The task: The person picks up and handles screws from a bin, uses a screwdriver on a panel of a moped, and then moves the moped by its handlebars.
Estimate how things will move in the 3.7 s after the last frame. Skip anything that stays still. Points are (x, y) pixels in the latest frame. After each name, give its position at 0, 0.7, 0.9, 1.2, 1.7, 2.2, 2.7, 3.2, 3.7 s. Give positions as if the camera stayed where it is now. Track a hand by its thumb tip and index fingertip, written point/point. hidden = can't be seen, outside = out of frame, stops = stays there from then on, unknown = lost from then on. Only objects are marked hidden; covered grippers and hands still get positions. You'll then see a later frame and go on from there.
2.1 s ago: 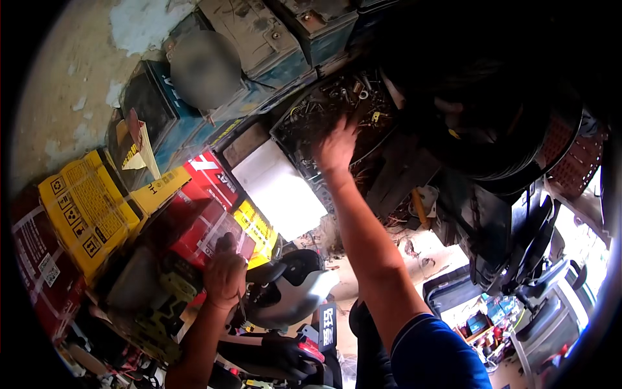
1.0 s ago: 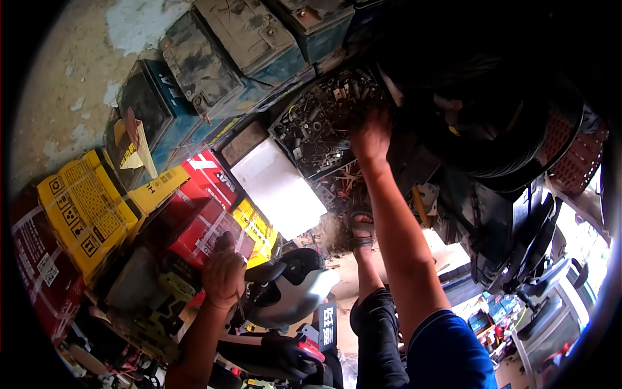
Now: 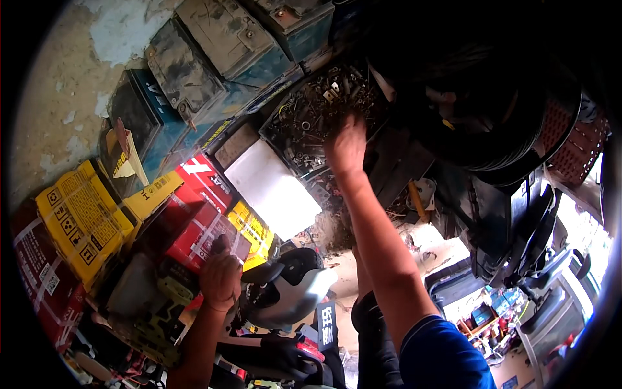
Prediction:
right hand: (332, 125)/(350, 107) (306, 142)/(327, 121) (337, 123)/(357, 106) (306, 133)/(331, 121) (307, 137)/(338, 119) (338, 140)/(337, 138) (367, 118)/(368, 119) (356, 139)/(353, 136) (348, 147)/(345, 146)

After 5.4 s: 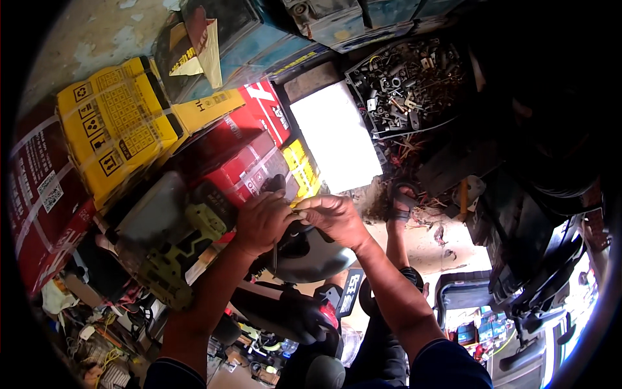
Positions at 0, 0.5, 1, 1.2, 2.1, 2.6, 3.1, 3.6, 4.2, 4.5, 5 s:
yellow-handled screwdriver: (275, 248) (276, 250) (274, 251) (274, 250) (275, 249) (282, 236) (250, 342) outside outside outside outside
small metal screw: (295, 210) (295, 209) (295, 208) (296, 207) (296, 210) (333, 229) hidden hidden hidden hidden hidden
left hand: (295, 214)/(289, 205) (297, 214)/(289, 206) (291, 211)/(289, 202) (289, 210)/(289, 202) (292, 210)/(291, 200) (293, 203)/(290, 198) (323, 299)/(329, 295) outside outside outside outside
right hand: (305, 216)/(299, 208) (305, 211)/(300, 203) (305, 210)/(301, 203) (306, 209)/(301, 202) (310, 205)/(305, 198) (347, 227)/(343, 218) (421, 317)/(420, 319) outside outside outside outside

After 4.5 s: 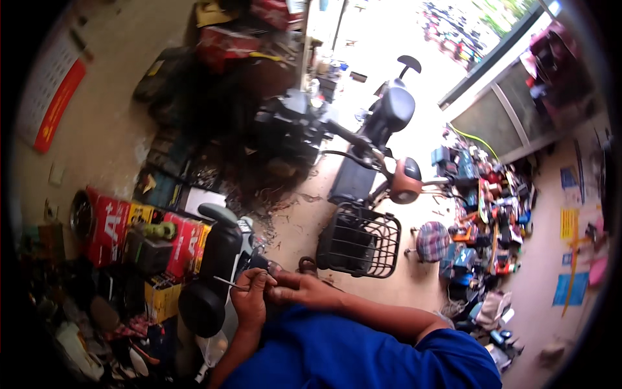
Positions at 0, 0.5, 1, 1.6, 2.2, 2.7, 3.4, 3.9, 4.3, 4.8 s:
yellow-handled screwdriver: (236, 286) (330, 286) (396, 295) (437, 267) (468, 205) (451, 188) (418, 188) (400, 174) (399, 174) (435, 160)
round plaid stool: (432, 241) (432, 241) (432, 241) (432, 241) (432, 241) (432, 241) (435, 238) (422, 228) hidden hidden
left hand: (262, 274)/(262, 272) (283, 222)/(288, 223) (380, 273)/(380, 273) (425, 280)/(421, 279) (454, 241)/(454, 245) (455, 209)/(455, 210) (421, 235)/(417, 234) (410, 221)/(410, 222) (387, 177)/(387, 177) (398, 181)/(395, 180)
right hand: (278, 292)/(270, 278) (348, 306)/(347, 297) (401, 308)/(403, 303) (446, 276)/(446, 275) (482, 213)/(481, 212) (463, 189)/(462, 189) (427, 190)/(425, 188) (410, 176)/(405, 170) (399, 173)/(395, 168) (441, 157)/(443, 143)

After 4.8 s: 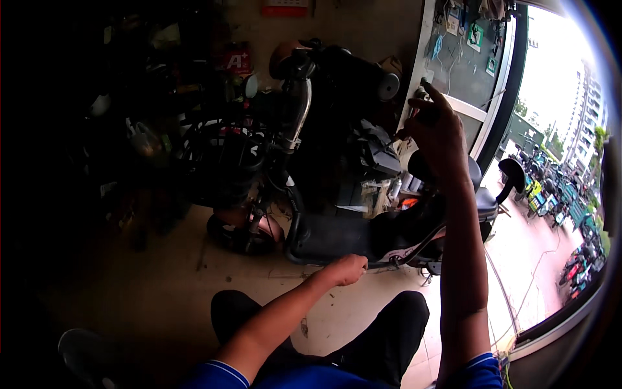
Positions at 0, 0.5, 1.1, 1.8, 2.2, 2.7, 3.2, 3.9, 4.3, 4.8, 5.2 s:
yellow-handled screwdriver: (400, 136) (366, 174) (342, 198) (307, 197) (308, 196) (313, 201) (310, 201) (301, 198) stops
left hand: (363, 270)/(363, 269) (363, 266)/(362, 266) (346, 245)/(348, 248) (319, 251)/(322, 253) (320, 250)/(321, 253) (319, 250)/(321, 253) (319, 250)/(321, 253) (319, 251)/(321, 253) (320, 250)/(322, 253) (331, 237)/(334, 239) (326, 243)/(329, 244)
right hand: (410, 121)/(421, 91) (306, 62)/(316, 43) (346, 197)/(350, 184) (309, 196)/(314, 188) (310, 195)/(314, 189) (315, 195)/(320, 189) (312, 198)/(314, 191) (299, 197)/(304, 191) (307, 199)/(305, 199) (307, 203)/(303, 200) (303, 200)/(304, 196)

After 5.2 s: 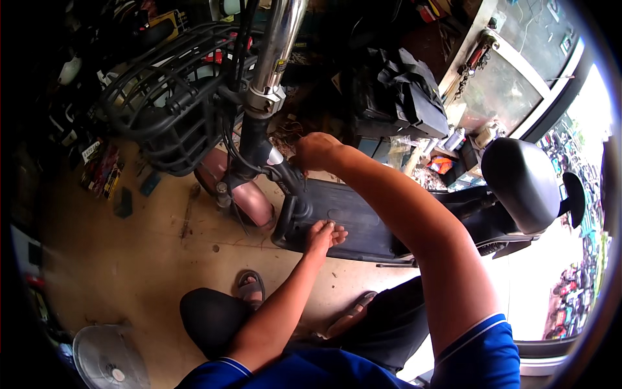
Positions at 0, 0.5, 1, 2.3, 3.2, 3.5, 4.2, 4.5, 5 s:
yellow-handled screwdriver: (297, 161) (294, 160) (299, 160) (298, 170) (297, 171) (301, 161) (300, 169) (327, 156) (371, 236)
left hand: (333, 222)/(336, 224) (335, 224)/(338, 226) (338, 224)/(341, 225) (337, 225)/(340, 226) (341, 225)/(343, 226) (338, 225)/(341, 226) (340, 226)/(343, 228) (339, 234)/(342, 234) (338, 220)/(343, 220)
right hand: (302, 171)/(304, 162) (293, 164)/(307, 168) (297, 160)/(305, 154) (297, 159)/(306, 152) (300, 159)/(308, 151) (296, 161)/(296, 147) (302, 156)/(309, 149) (331, 134)/(342, 125) (369, 229)/(370, 223)

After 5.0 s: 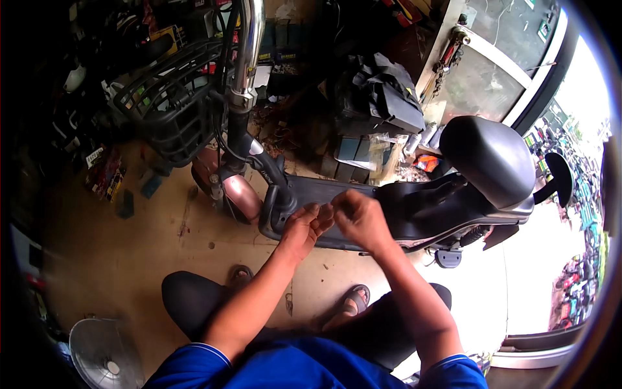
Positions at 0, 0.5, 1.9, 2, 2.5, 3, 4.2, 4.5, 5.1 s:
yellow-handled screwdriver: (342, 216) hidden (341, 252) (344, 253) (345, 249) (344, 248) (317, 244) (320, 244) (327, 244)
left hand: (316, 207)/(321, 207) (316, 203)/(325, 199) (319, 213)/(325, 211) (319, 214)/(325, 211) (318, 215)/(324, 210) (320, 216)/(320, 211) (293, 227)/(293, 223) (290, 227)/(291, 227) (288, 224)/(288, 223)
right hand: (340, 209)/(341, 205) (322, 219)/(325, 211) (330, 209)/(329, 213) (330, 211)/(329, 214) (327, 213)/(328, 218) (323, 214)/(325, 217) (291, 221)/(293, 222) stops

